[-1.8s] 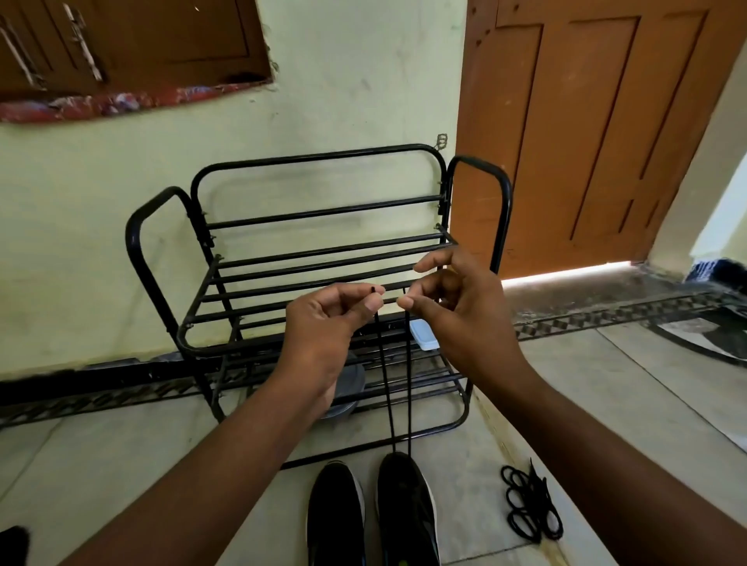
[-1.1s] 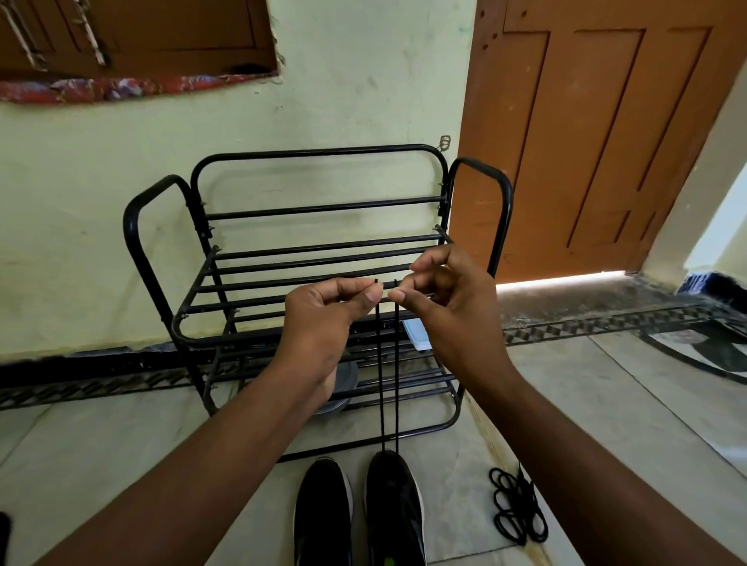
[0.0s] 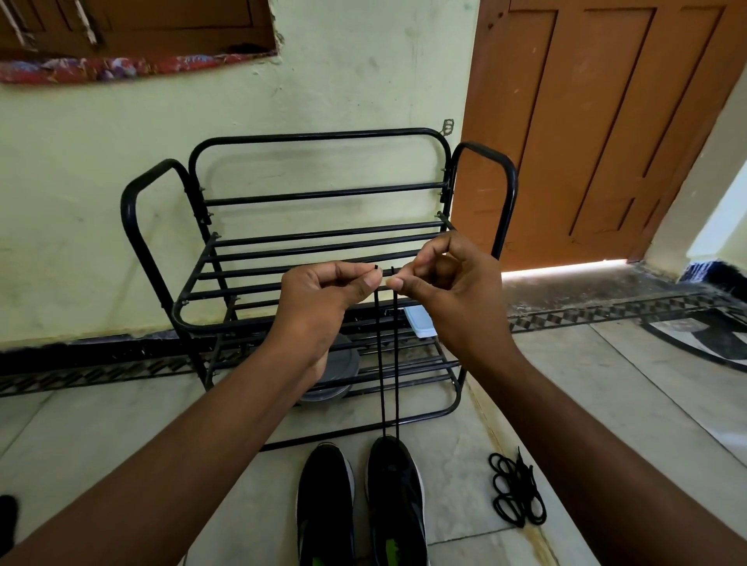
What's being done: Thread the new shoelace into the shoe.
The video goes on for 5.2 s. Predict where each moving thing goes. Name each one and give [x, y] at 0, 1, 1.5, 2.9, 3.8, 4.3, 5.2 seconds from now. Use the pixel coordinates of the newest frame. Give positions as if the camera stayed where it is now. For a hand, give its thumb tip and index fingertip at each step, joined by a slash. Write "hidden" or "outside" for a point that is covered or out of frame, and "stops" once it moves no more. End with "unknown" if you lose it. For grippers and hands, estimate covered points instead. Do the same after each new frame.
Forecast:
black shoelace: [389, 362] [409, 487] [393, 480] [428, 497] [412, 481] [412, 481] [422, 496]
left hand: [378, 276]/[376, 271] [362, 479]/[391, 438] [374, 477]/[372, 479] [390, 482]/[390, 471] [353, 414]/[361, 416] [407, 453]/[404, 429] [381, 482]/[386, 474]
right hand: [394, 280]/[419, 267] [408, 492]/[414, 485] [420, 493]/[419, 489] [413, 455]/[409, 454] [386, 412]/[387, 397] [385, 411]/[391, 400] [424, 468]/[421, 468]

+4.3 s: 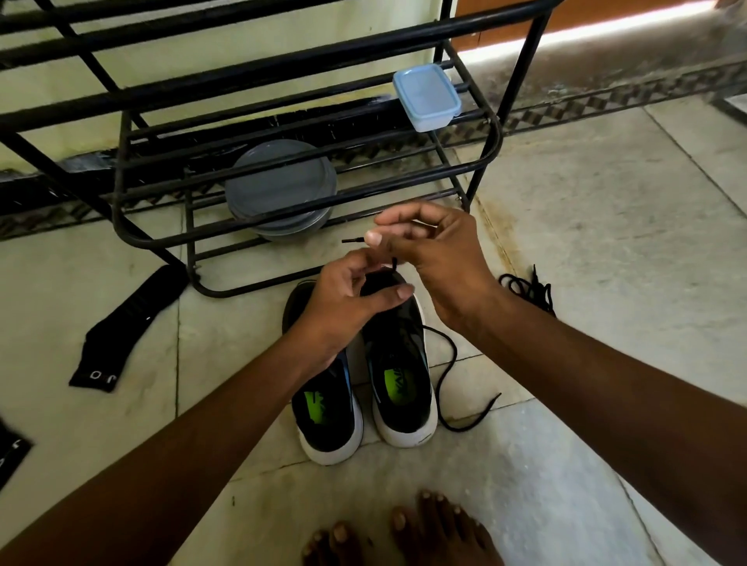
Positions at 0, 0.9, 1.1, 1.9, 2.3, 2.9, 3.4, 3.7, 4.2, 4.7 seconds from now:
black shoelace: [414, 323] [424, 330] [422, 328] [405, 328] [403, 328] [397, 328] [385, 322] [383, 318] [387, 318] [436, 330]
left hand: [408, 290]/[401, 261] [375, 320]/[381, 311] [377, 314]/[376, 309] [367, 307]/[370, 307] [369, 314]/[371, 317] [369, 320]/[367, 321] [377, 323]/[378, 300] [371, 320]/[373, 310] [383, 315]/[383, 297] [398, 336]/[382, 298]
right hand: [373, 241]/[382, 225] [426, 300]/[424, 301] [426, 312]/[425, 314] [393, 335]/[391, 319] [393, 337]/[388, 318] [390, 342]/[386, 318] [386, 322]/[384, 323] [388, 327]/[385, 321] [391, 321]/[387, 320] [418, 284]/[421, 284]

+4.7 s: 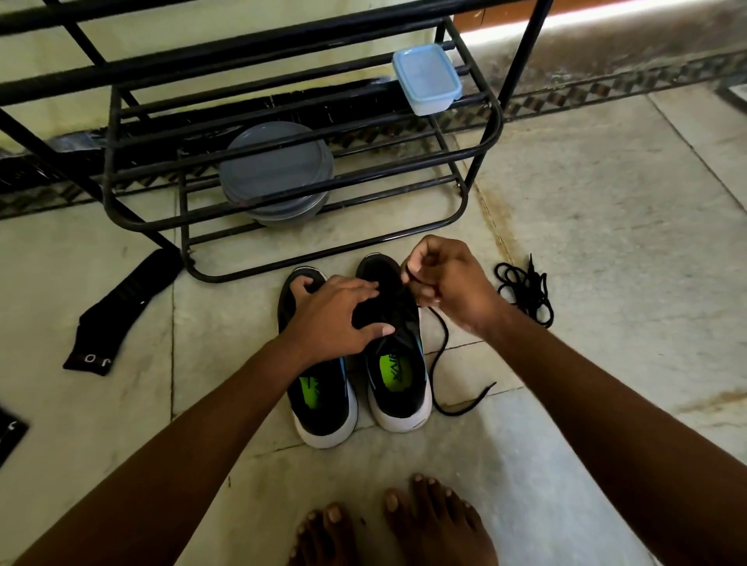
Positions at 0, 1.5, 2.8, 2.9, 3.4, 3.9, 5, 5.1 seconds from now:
black shoelace: [432, 317] [430, 323] [432, 295] [429, 298] [421, 284] stops
left hand: [393, 324]/[378, 285] [387, 391]/[388, 380] [370, 251]/[371, 259] [376, 254]/[367, 250] [389, 314]/[393, 311] [388, 307]/[391, 302] stops
right hand: [415, 272]/[417, 271] [434, 292]/[418, 284] [494, 354]/[483, 354] [487, 338]/[478, 341] [434, 268]/[428, 274] [413, 300]/[437, 275] [410, 296]/[433, 272] [410, 297]/[432, 271]

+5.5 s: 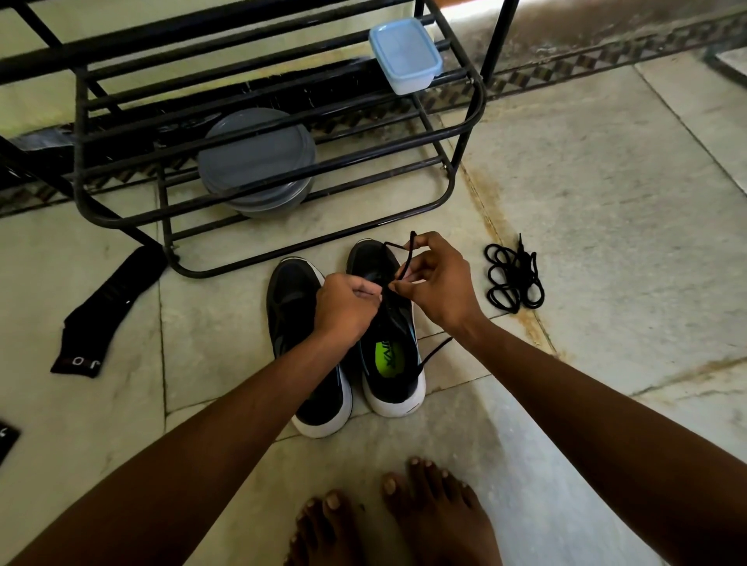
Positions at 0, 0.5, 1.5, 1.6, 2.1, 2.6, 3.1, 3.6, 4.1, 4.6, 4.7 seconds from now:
black shoelace: [406, 268] [402, 271] [385, 283] [379, 282] [337, 278] [354, 278] [369, 244] [360, 247] [376, 274] stops
left hand: [378, 295]/[382, 290] [379, 294]/[384, 294] [347, 274]/[342, 256] [356, 275]/[337, 286] [326, 261]/[277, 256] [351, 255]/[355, 284] [309, 269]/[317, 266] [310, 261]/[311, 261] [352, 278]/[356, 284] [361, 296]/[357, 288] [363, 295]/[359, 286]
right hand: [392, 286]/[409, 251] [388, 288]/[401, 255] [404, 332]/[401, 295] [404, 332]/[400, 296] [407, 331]/[401, 293] [371, 306]/[369, 251] [393, 248]/[390, 241] [380, 257]/[381, 230] [376, 331]/[379, 303] [371, 328]/[374, 297] [371, 328]/[374, 296]

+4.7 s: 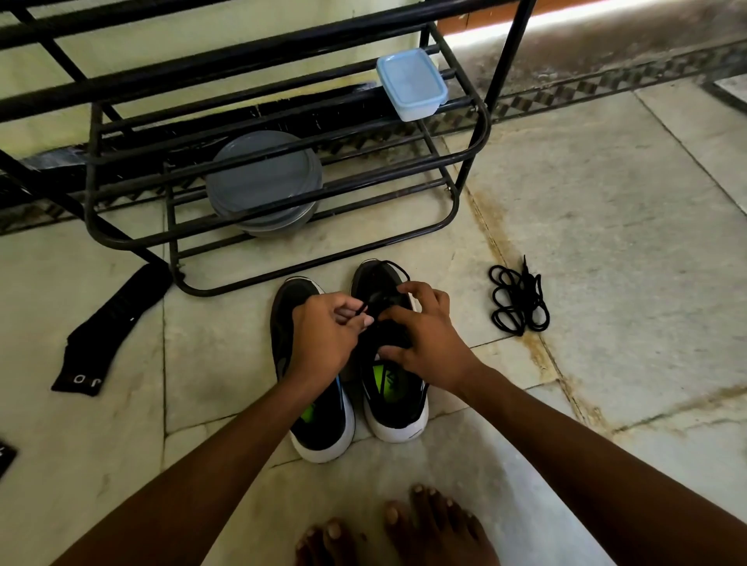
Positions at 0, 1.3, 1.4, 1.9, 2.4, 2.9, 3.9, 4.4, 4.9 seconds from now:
black shoelace: [383, 299] [379, 312] [379, 313] [381, 311] [378, 312] [376, 314] [418, 316] [401, 331] [354, 365]
left hand: [367, 317]/[363, 308] [388, 352]/[374, 321] [390, 352]/[374, 322] [388, 350]/[375, 328] [384, 350]/[375, 328] [384, 352]/[373, 329] [388, 353]/[370, 329] [397, 351]/[399, 323] [322, 431]/[327, 421]
right hand: [375, 351]/[378, 318] [395, 324]/[388, 324] [403, 315]/[394, 312] [397, 347]/[382, 319] [385, 333]/[382, 327] [389, 330]/[386, 321] [436, 232]/[446, 257] [398, 322]/[400, 327] [400, 347]/[413, 355]

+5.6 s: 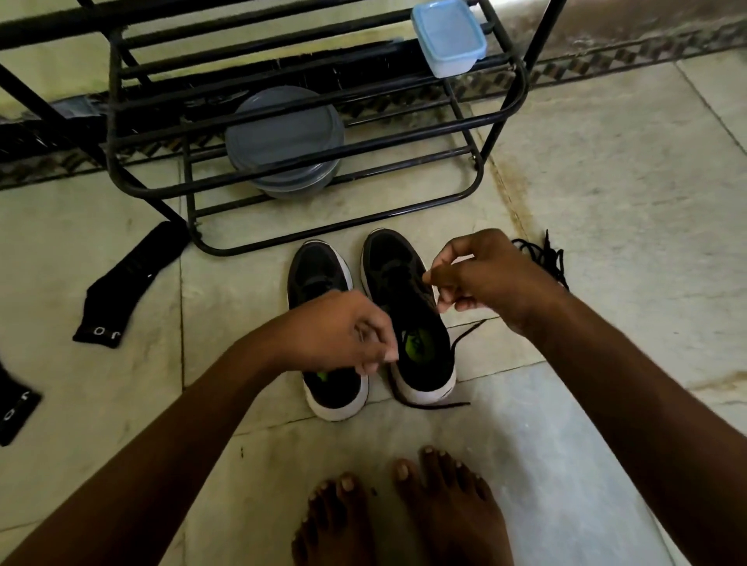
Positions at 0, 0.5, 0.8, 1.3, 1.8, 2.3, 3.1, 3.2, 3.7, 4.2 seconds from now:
black shoelace: [397, 344] [423, 344] [423, 347] [425, 275] [450, 253] [440, 271] [428, 271] [428, 271] [430, 265] [421, 268]
left hand: [394, 351]/[398, 354] [397, 359]/[410, 354] [411, 373]/[417, 369] [401, 262]/[403, 255] [429, 223]/[425, 217] [406, 253]/[402, 236] [405, 291]/[406, 285] stops
right hand: [429, 278]/[434, 282] [433, 320]/[442, 322] [439, 307]/[437, 312] [443, 265]/[441, 298] [464, 304]/[460, 322] [453, 291]/[453, 296] [424, 279]/[430, 270] [425, 280]/[431, 269] [424, 277]/[434, 266] [414, 282]/[430, 264]

